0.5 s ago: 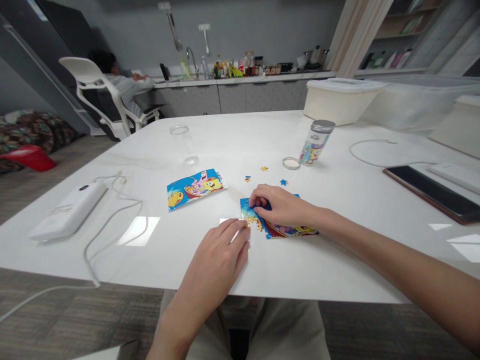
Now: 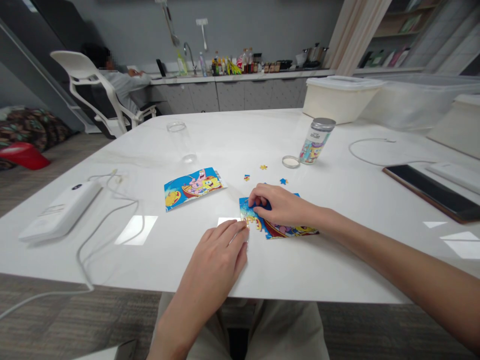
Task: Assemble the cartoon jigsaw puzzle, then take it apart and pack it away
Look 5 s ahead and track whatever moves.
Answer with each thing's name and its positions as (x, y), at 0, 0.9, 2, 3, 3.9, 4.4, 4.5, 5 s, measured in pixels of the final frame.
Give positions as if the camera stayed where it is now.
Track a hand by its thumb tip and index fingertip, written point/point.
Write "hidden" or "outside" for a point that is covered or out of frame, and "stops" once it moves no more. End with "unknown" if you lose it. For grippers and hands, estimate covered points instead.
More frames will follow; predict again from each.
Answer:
yellow jigsaw piece: (263, 167) (263, 167) hidden (260, 177) (257, 184) (253, 209) (252, 215) (252, 217)
left hand: (244, 243)/(253, 235) (241, 243)/(252, 235) (260, 176)/(264, 178) (257, 179)/(261, 177) (256, 183)/(256, 175) (239, 206)/(222, 200) (240, 214)/(224, 208) (243, 222)/(231, 215)
right hand: (258, 208)/(252, 209) (258, 207)/(252, 207) (277, 176)/(273, 173) (275, 177)/(272, 175) (256, 185)/(261, 181) (255, 210)/(255, 209) (255, 214)/(255, 215) (255, 217)/(251, 213)

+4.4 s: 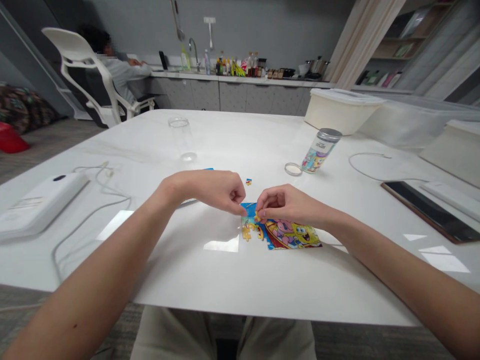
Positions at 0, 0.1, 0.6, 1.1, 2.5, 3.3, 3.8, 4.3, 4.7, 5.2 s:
yellow jigsaw piece: (257, 217) (255, 223) (254, 225) (253, 228) stops
left hand: (243, 213)/(225, 205) (242, 221)/(226, 213) (244, 230)/(232, 221) (246, 232)/(235, 222) (245, 234)/(235, 226) (246, 234)/(233, 225) (245, 234)/(232, 226) (242, 228)/(233, 222) (240, 220)/(230, 216) (238, 186)/(237, 181)
right hand: (259, 217)/(259, 216) (259, 222)/(258, 222) (258, 225)/(254, 220) (259, 228)/(253, 222) (258, 237)/(257, 235) (264, 238)/(258, 250) (264, 234)/(265, 247) (276, 182)/(273, 192) (282, 177)/(279, 188) (292, 174)/(287, 181)

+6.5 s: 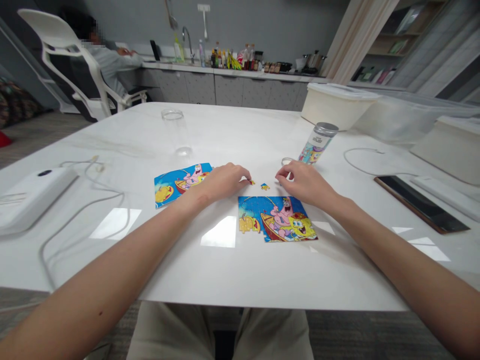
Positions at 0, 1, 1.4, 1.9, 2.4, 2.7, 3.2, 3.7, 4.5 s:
blue, red and yellow jigsaw piece: (251, 182) (262, 177) (261, 181) (259, 230) (254, 238) (253, 238) (253, 234) (253, 236) (253, 238)
left hand: (248, 183)/(250, 183) (261, 183)/(259, 182) (261, 187)/(259, 191) (247, 207)/(232, 199) (245, 210)/(230, 200) (243, 205)/(230, 202) (258, 279)/(270, 254) (256, 275)/(263, 251) (252, 274)/(261, 254)
right hand: (279, 176)/(277, 181) (263, 178)/(264, 182) (262, 182)/(265, 187) (258, 225)/(251, 227) (256, 231)/(252, 234) (261, 217)/(254, 224) (265, 222)/(259, 227) (266, 223)/(262, 227) (265, 200)/(261, 204)

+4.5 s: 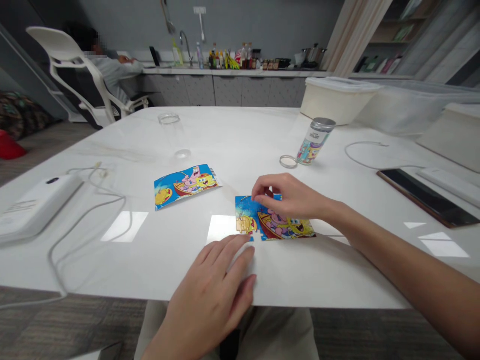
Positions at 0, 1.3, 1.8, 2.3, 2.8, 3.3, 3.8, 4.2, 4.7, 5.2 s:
blue jigsaw piece: hidden (278, 182) (257, 227) (256, 234) (258, 236) (257, 231) (253, 223) (249, 226) (242, 226) (238, 238)
left hand: (248, 273)/(257, 253) (238, 188)/(230, 195) (237, 199)/(228, 204) (251, 234)/(237, 219) (249, 242)/(236, 222) (248, 241)/(236, 221) (247, 219)/(244, 224) (245, 221)/(239, 228) (239, 225)/(232, 232) (235, 236)/(235, 241)
right hand: (261, 199)/(257, 203) (278, 184)/(279, 183) (264, 224)/(257, 227) (263, 229)/(258, 234) (264, 230)/(255, 234) (263, 225)/(255, 228) (255, 219)/(255, 213) (251, 225)/(254, 216) (249, 225)/(248, 215) (253, 225)/(247, 225)

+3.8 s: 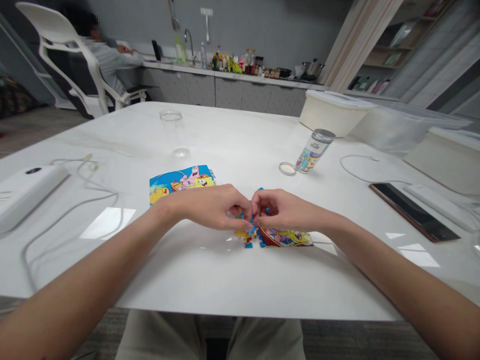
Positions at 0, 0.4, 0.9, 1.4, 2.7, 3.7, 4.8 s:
blue jigsaw piece: (252, 229) (248, 231) (242, 232) (238, 245) (237, 246) (239, 244) hidden
left hand: (248, 225)/(244, 230) (246, 226)/(238, 233) (239, 230)/(231, 238) (235, 242)/(234, 247) (231, 243)/(234, 247) (235, 242)/(232, 245) (242, 260)/(250, 257)
right hand: (256, 225)/(255, 219) (252, 231)/(254, 221) (249, 231)/(248, 220) (253, 231)/(246, 230) (260, 205)/(253, 207) (255, 216)/(250, 218) (261, 236)/(252, 242)

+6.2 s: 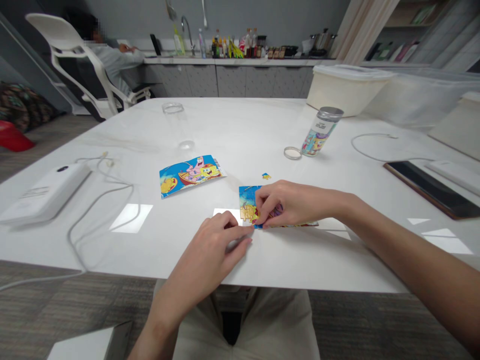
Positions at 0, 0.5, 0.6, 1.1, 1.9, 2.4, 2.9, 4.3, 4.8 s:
blue and yellow jigsaw piece: (266, 176) (266, 176) (266, 176) (266, 176) (266, 175) (244, 210) (240, 217) (244, 217) (246, 223)
left hand: (248, 239)/(257, 236) (248, 239)/(256, 238) (248, 240)/(256, 238) (247, 240)/(254, 229) (245, 236)/(245, 216) (238, 219)/(240, 220) (237, 217)/(239, 228) (241, 228)/(253, 227) (238, 234)/(247, 235)
right hand: (265, 227)/(261, 232) (266, 227)/(264, 234) (265, 224)/(262, 230) (273, 165)/(272, 178) (264, 178)/(267, 177) (250, 208)/(244, 209) (245, 218)/(242, 212) (245, 215)/(244, 213) (253, 204)/(252, 208)

